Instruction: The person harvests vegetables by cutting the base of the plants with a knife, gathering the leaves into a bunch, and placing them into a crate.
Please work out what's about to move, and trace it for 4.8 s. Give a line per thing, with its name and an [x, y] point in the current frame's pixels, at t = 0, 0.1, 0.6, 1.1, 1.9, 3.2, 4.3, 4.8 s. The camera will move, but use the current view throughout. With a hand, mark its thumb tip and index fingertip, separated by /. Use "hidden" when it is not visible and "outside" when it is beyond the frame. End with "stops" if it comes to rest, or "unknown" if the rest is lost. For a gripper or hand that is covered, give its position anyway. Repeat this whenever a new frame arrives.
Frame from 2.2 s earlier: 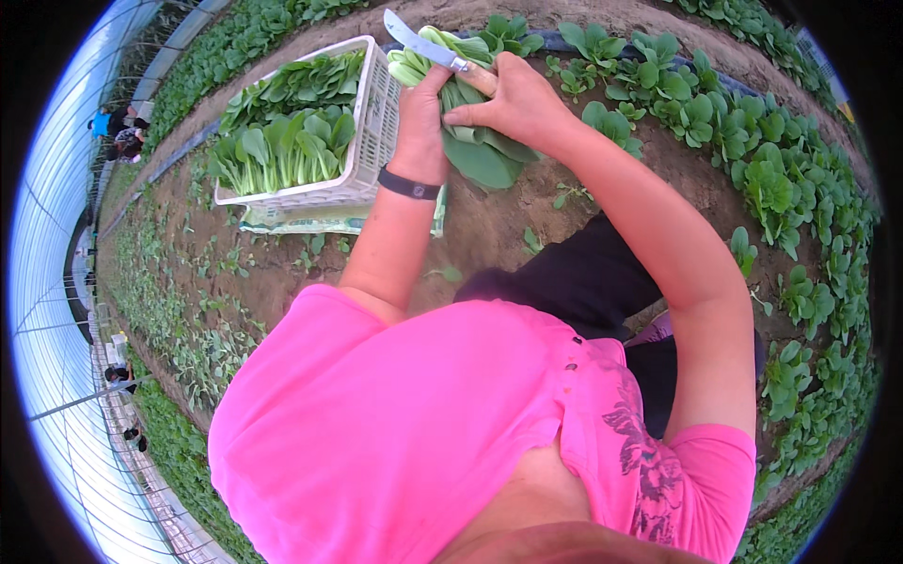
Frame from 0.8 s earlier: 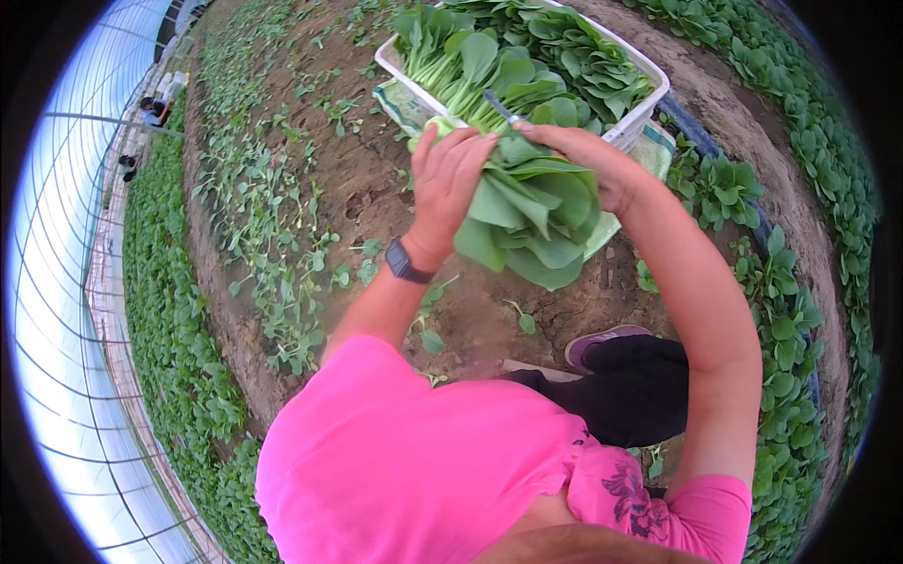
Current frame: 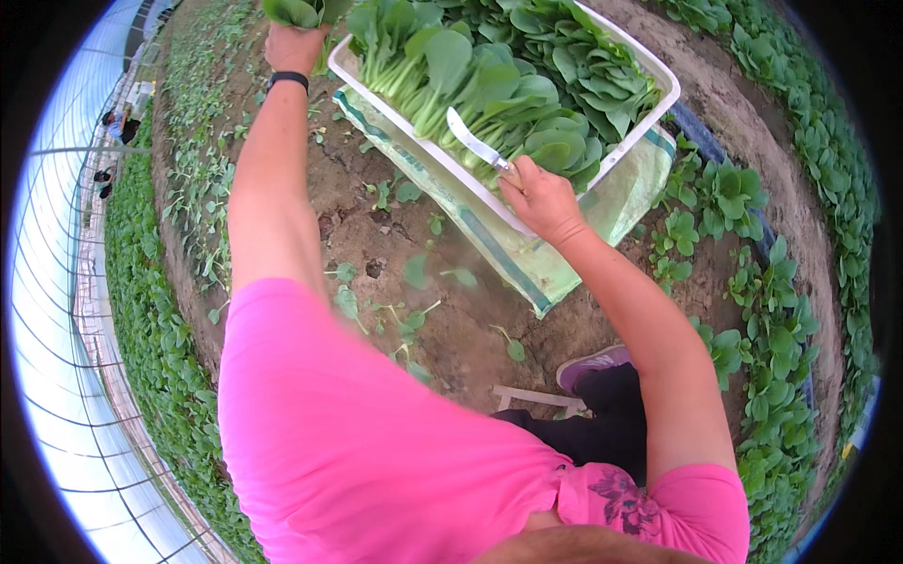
curved knife with wooden handle: [484, 151] [480, 158] [494, 173] [469, 186] [483, 169] [560, 147] outside [671, 535]
large bunch of bok choy: [299, 10] [323, 11] [400, 30] [377, 26] [402, 9] [433, 38] hidden hidden
left hand: [333, 27]/[293, 19] [341, 27]/[303, 18] [381, 37]/[367, 30] [391, 39]/[379, 32] [398, 14]/[371, 2] [501, 121]/[490, 83] unknown
right hand: [503, 184]/[519, 175] [500, 188]/[517, 180] [504, 195]/[519, 188] [500, 200]/[514, 193] [503, 194]/[519, 188] [553, 189]/[561, 178] outside [665, 536]/[655, 536]

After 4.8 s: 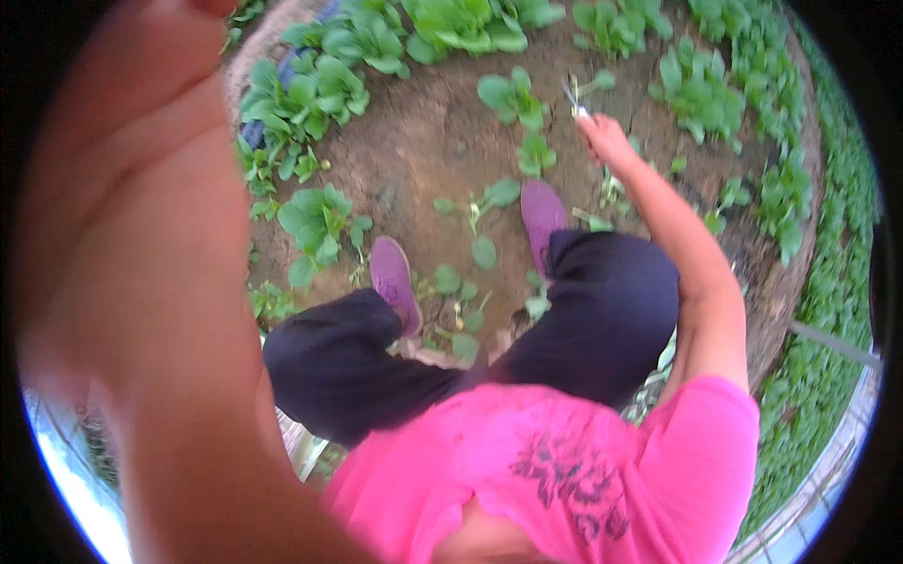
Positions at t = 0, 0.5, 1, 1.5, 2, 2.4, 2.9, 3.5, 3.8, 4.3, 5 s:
curved knife with wooden handle: [577, 107] [543, 138] [531, 140] [529, 140] [526, 114] [537, 105] [541, 101] [479, 113] [402, 197] [348, 237] [349, 248]
small bunch of bok choy: [512, 97] [512, 97] [496, 99] [491, 101] [498, 96] [481, 120] [499, 92] [415, 170] [290, 239] [290, 248] [295, 248]
left hand: [355, 138]/[336, 6] [511, 153]/[518, 142] [493, 156]/[489, 136] [495, 157]/[484, 132] [492, 167]/[492, 132] [495, 172]/[489, 142] [506, 145]/[491, 116] [414, 198]/[421, 192] [321, 257]/[321, 257] [325, 280]/[333, 261] [325, 280]/[328, 264]
right hand: [579, 121]/[588, 136] [541, 149]/[539, 162] [531, 146]/[536, 159] [528, 148]/[532, 157] [522, 132]/[522, 133] [525, 129]/[526, 133] [530, 107]/[530, 107] [480, 142]/[480, 142] [410, 206]/[425, 204] [351, 244]/[367, 245] [358, 254]/[371, 256]

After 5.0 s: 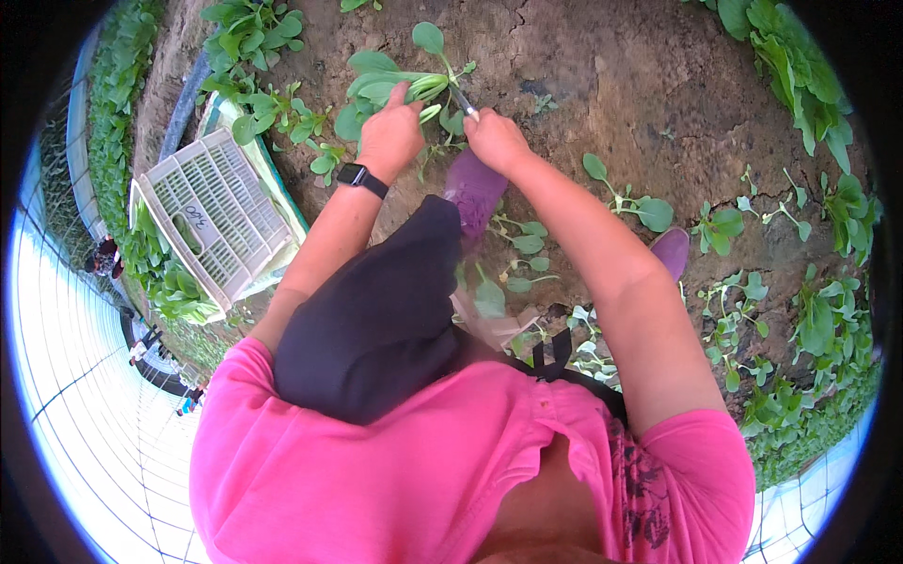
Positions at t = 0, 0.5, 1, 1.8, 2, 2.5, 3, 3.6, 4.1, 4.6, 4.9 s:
curved knife with wooden handle: [463, 102] [512, 18] [534, 16] [596, 33] [606, 33] [609, 45] [673, 26] outside outside outside outside
small bunch of bok choy: [398, 90] [431, 78] [473, 97] [538, 115] [547, 119] [540, 102] outside outside outside [546, 35] [560, 17]
left hand: [407, 127]/[422, 106] [430, 119]/[464, 86] [513, 77]/[523, 57] [556, 85]/[566, 86] [571, 84]/[586, 87] [575, 94]/[583, 87] outside outside outside [539, 55]/[584, 19] [567, 36]/outside
right hand: [470, 120]/[481, 127] [492, 48]/[492, 40] [537, 78]/[520, 53] [594, 76]/[585, 63] [600, 71]/[603, 73] [607, 85]/[615, 78] [659, 44]/[664, 42] outside outside/[592, 7] [621, 17]/[617, 6] [608, 21]/[601, 20]

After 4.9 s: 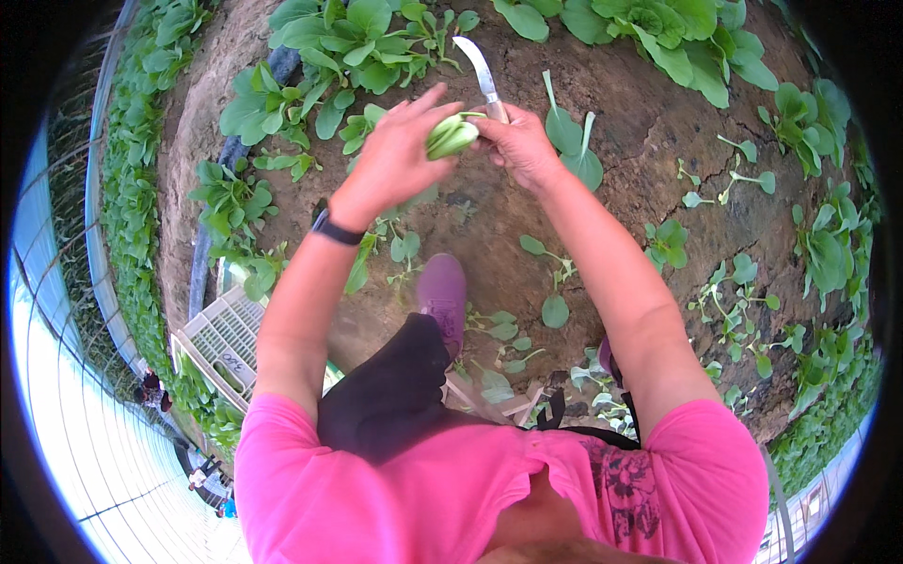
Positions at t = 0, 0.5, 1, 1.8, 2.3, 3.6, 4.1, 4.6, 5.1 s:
curved knife with wooden handle: [485, 85] [476, 88] [456, 69] [484, 74] [478, 122] [391, 48] [389, 55] [418, 42] [420, 91]
small bunch of bok choy: [435, 141] [441, 126] [402, 103] [409, 126] [416, 123] [348, 100] [347, 101] [344, 108] [365, 173]
left hand: [443, 159]/[457, 103] [439, 137]/[447, 116] [405, 108]/[412, 91] [410, 136]/[418, 103] [417, 137]/[435, 87] [342, 108]/[353, 79] [340, 110]/[349, 84] [344, 125]/[346, 89] [368, 191]/[367, 140]
right hand: [477, 119]/[476, 117] [469, 111]/[481, 123] [453, 78]/[466, 90] [474, 102]/[483, 104] [487, 145]/[491, 140] [395, 57]/[413, 62] [393, 63]/[409, 66] [411, 73]/[422, 68] [417, 133]/[423, 123]

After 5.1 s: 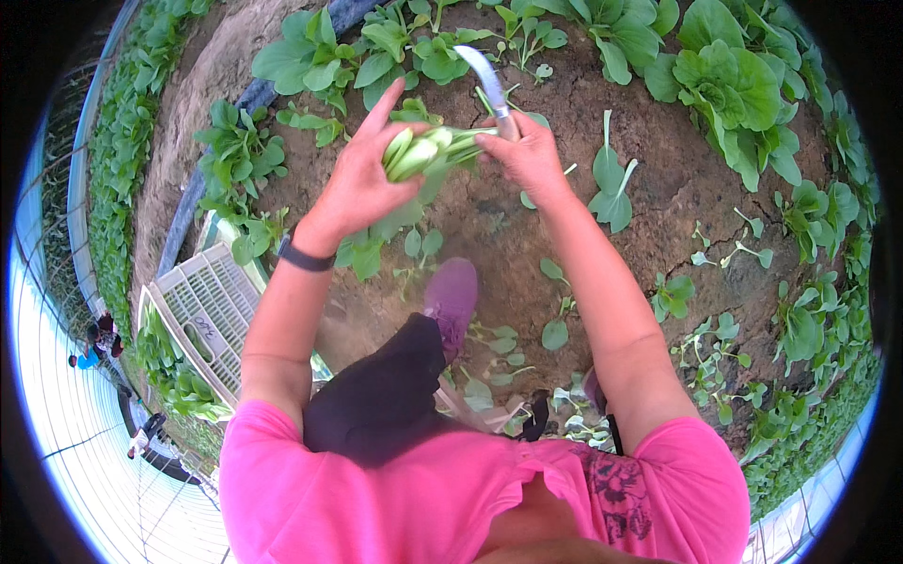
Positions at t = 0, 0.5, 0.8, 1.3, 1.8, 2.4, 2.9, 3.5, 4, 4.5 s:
curved knife with wooden handle: [494, 93] [492, 45] [455, 24] [430, 38] [428, 41] [438, 61] [538, 46] [447, 298] [413, 470] [334, 409]
small bunch of bok choy: [418, 161] [422, 103] [403, 72] [383, 86] [380, 87] [380, 86] [426, 192] [370, 361] [395, 435] [388, 422]
left hand: [422, 181]/[438, 128] [426, 110]/[439, 74] [394, 75]/[405, 63] [376, 89]/[382, 75] [374, 89]/[381, 73] [373, 91]/[375, 72] [437, 205]/[423, 108] [370, 372]/[372, 317] [401, 424]/[400, 390] [405, 414]/[390, 374]
right hand: [480, 134]/[485, 125] [474, 84]/[479, 85] [451, 47]/[469, 50] [435, 47]/[452, 55] [434, 51]/[446, 56] [441, 69]/[453, 72] [500, 110]/[514, 65] [457, 367]/[490, 311] [434, 476]/[459, 449] [370, 440]/[397, 407]

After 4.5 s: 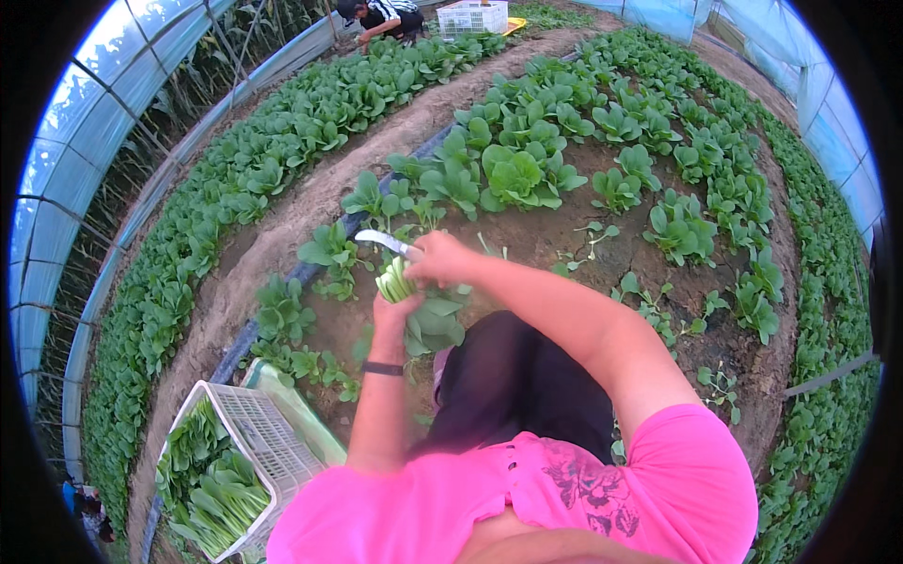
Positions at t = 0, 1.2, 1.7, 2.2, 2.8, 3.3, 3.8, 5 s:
curved knife with wooden handle: [395, 245] [275, 318] [258, 334] [269, 386] [287, 340] [307, 332] [305, 342] [341, 265]
small bunch of bok choy: [415, 302] [269, 353] [282, 379] [307, 412] [187, 518] [217, 500] [221, 503] [201, 507]
left hand: [421, 289]/[411, 267] [248, 344]/[261, 326] [268, 412]/[244, 400] [295, 421]/[275, 400] [197, 518]/[180, 525] [231, 492]/[215, 496] [226, 491]/[223, 506] [191, 465]/[166, 457]
right hand: [408, 270]/[415, 263] [291, 351]/[303, 333] [275, 360]/[281, 355] [285, 389]/[292, 398] [292, 346]/[302, 353] [310, 339]/[321, 342] [310, 350]/[321, 350] [342, 275]/[349, 282]

